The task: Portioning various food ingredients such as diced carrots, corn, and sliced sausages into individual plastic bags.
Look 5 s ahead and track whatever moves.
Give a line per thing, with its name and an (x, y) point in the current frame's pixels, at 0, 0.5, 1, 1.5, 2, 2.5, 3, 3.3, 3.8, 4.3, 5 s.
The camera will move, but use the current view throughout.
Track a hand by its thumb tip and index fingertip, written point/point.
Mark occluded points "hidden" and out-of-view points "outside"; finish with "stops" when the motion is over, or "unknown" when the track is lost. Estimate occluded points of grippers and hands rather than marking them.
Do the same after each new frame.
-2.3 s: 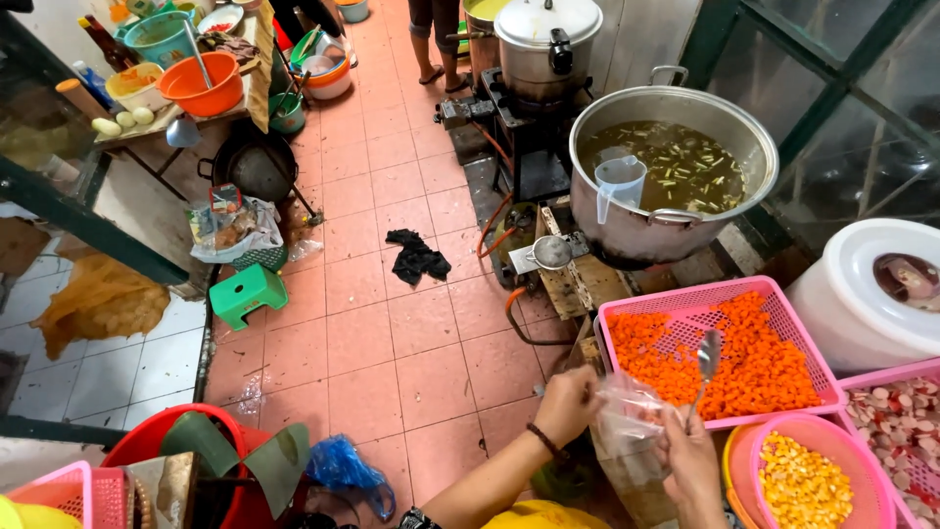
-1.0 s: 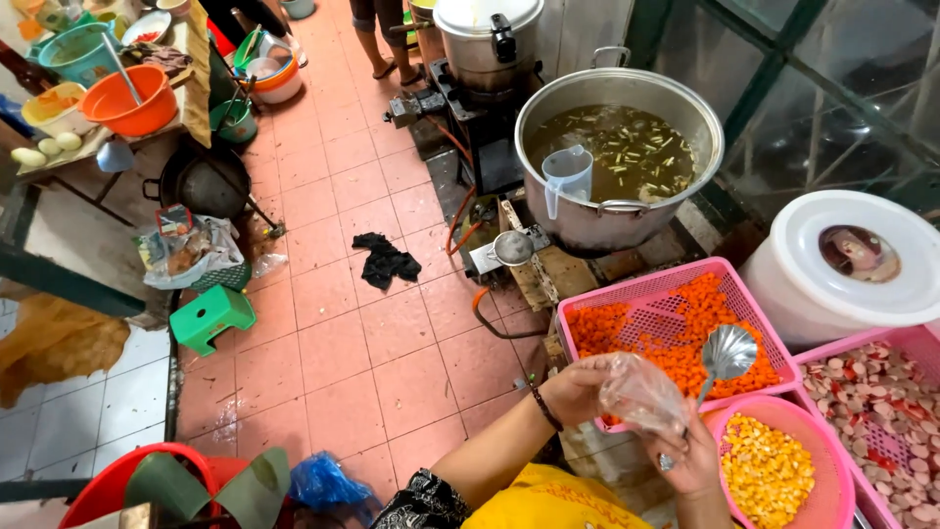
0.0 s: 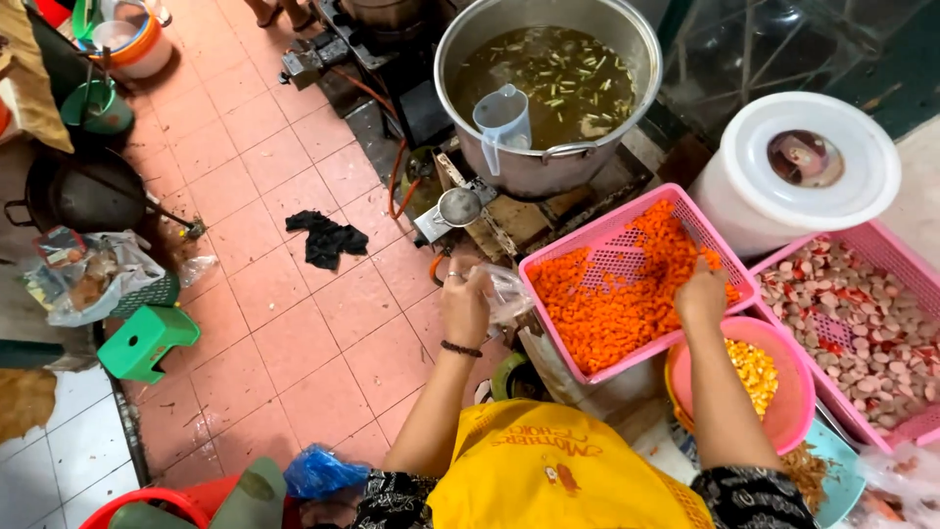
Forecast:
small clear plastic bag: (504, 294) (497, 285) (503, 281) (503, 277) (511, 274) (537, 268) (534, 272) (528, 268) (542, 269) stops
metal serving spoon: (702, 262) (657, 249) (662, 289) (650, 287) (616, 302) (629, 288) (579, 313) (588, 302) (619, 297) (625, 296) (650, 283)
left hand: (478, 288)/(485, 287) (493, 288)/(486, 268) (479, 285)/(489, 270) (476, 279)/(487, 262) (497, 275)/(498, 258) (535, 274)/(528, 247) (521, 269)/(519, 247) (507, 267)/(517, 247) (523, 271)/(531, 246) (527, 276)/(536, 248) (529, 280)/(531, 245)
right hand: (693, 281)/(704, 258) (667, 266)/(671, 253) (670, 316)/(674, 307) (672, 318)/(666, 303) (639, 315)/(632, 300) (641, 313)/(636, 303) (600, 325)/(591, 320) (610, 324)/(597, 316) (642, 323)/(631, 313) (648, 322)/(638, 311) (669, 311)/(671, 302)

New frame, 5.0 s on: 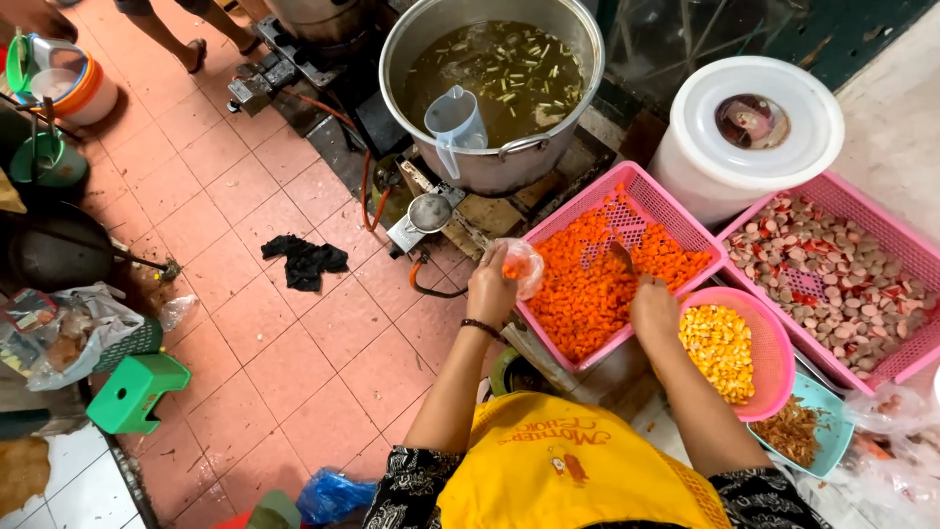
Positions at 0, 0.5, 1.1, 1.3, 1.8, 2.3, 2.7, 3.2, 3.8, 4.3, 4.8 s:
small clear plastic bag: (519, 269) (513, 260) (523, 256) (525, 249) (524, 241) (531, 246) (558, 259) (641, 269) (674, 288) (680, 290) (682, 288)
metal serving spoon: (627, 264) (579, 293) (573, 273) (579, 249) (561, 308) (594, 292) (601, 276) (740, 346) (706, 349) (746, 347) (720, 314)
left hand: (508, 280)/(504, 245) (498, 274)/(500, 237) (514, 269)/(520, 229) (509, 258)/(516, 218) (505, 248)/(514, 212) (520, 254)/(524, 219) (550, 269)/(564, 231) (623, 280)/(647, 241) (654, 292)/(680, 261) (674, 297)/(690, 278) (667, 291)/(686, 257)
right hand: (649, 289)/(650, 280) (601, 316)/(593, 308) (599, 309)/(588, 299) (596, 283)/(593, 270) (565, 320)/(562, 315) (611, 318)/(603, 311) (627, 313)/(618, 299) (748, 373)/(750, 375) (724, 380)/(715, 373) (773, 383)/(761, 373) (746, 353)/(737, 331)

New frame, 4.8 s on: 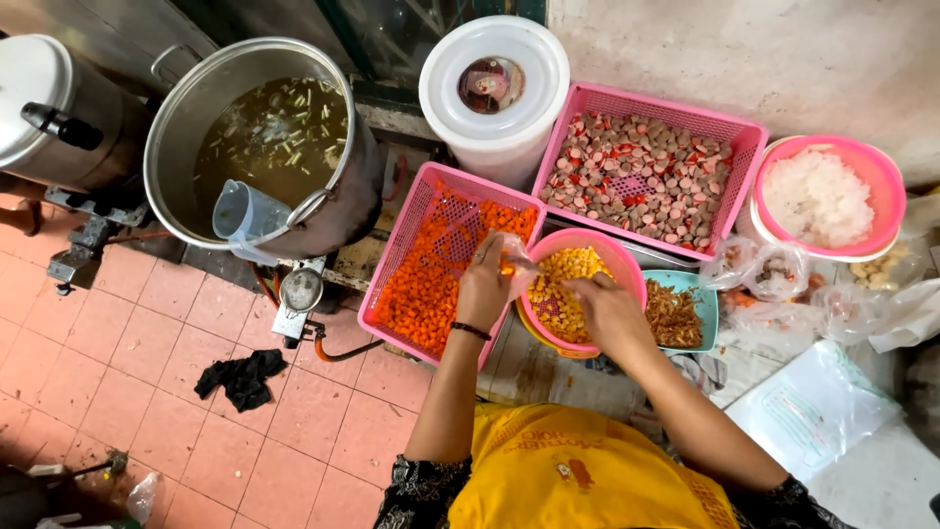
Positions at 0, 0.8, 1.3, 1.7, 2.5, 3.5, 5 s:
small clear plastic bag: (511, 264) (517, 226) (518, 227) (517, 229) (544, 230) (606, 286) (596, 281)
metal serving spoon: (546, 275) (611, 206) (623, 204) (614, 200) (700, 312) (650, 297) (818, 231)
left hand: (501, 273)/(499, 236) (516, 241)/(508, 203) (507, 243)/(508, 203) (506, 245)/(506, 203) (528, 242)/(531, 190) (589, 289)/(604, 250) (581, 288)/(593, 247)
right hand: (581, 299)/(567, 282) (623, 209)/(616, 207) (643, 217)/(635, 214) (643, 219)/(631, 212) (727, 328)/(723, 324) (691, 335)/(681, 323) (843, 266)/(837, 265)

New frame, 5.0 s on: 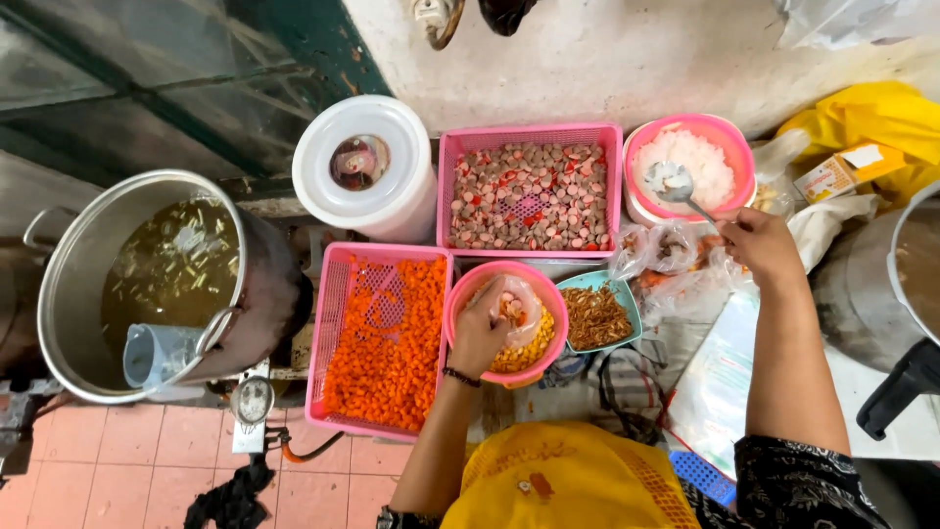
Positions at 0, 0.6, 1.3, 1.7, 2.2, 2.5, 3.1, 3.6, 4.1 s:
small clear plastic bag: (513, 310) (508, 350) (601, 385) (707, 382) (614, 346) (619, 350) (618, 350) (636, 356) (694, 376)
metal serving spoon: (692, 201) (538, 348) outside (904, 300) (904, 294) (925, 292) (923, 290) (914, 289) (921, 294)
left hand: (501, 321)/(499, 279) (490, 352)/(493, 308) (580, 396)/(585, 339) (670, 386)/(708, 345) (579, 351)/(579, 319) (577, 360)/(576, 325) (584, 358)/(580, 323) (613, 361)/(615, 319) (675, 388)/(684, 342)
right hand: (722, 226)/(718, 226) (588, 387)/(583, 377) outside (919, 303)/(928, 296) outside/(926, 300) outside outside outside outside

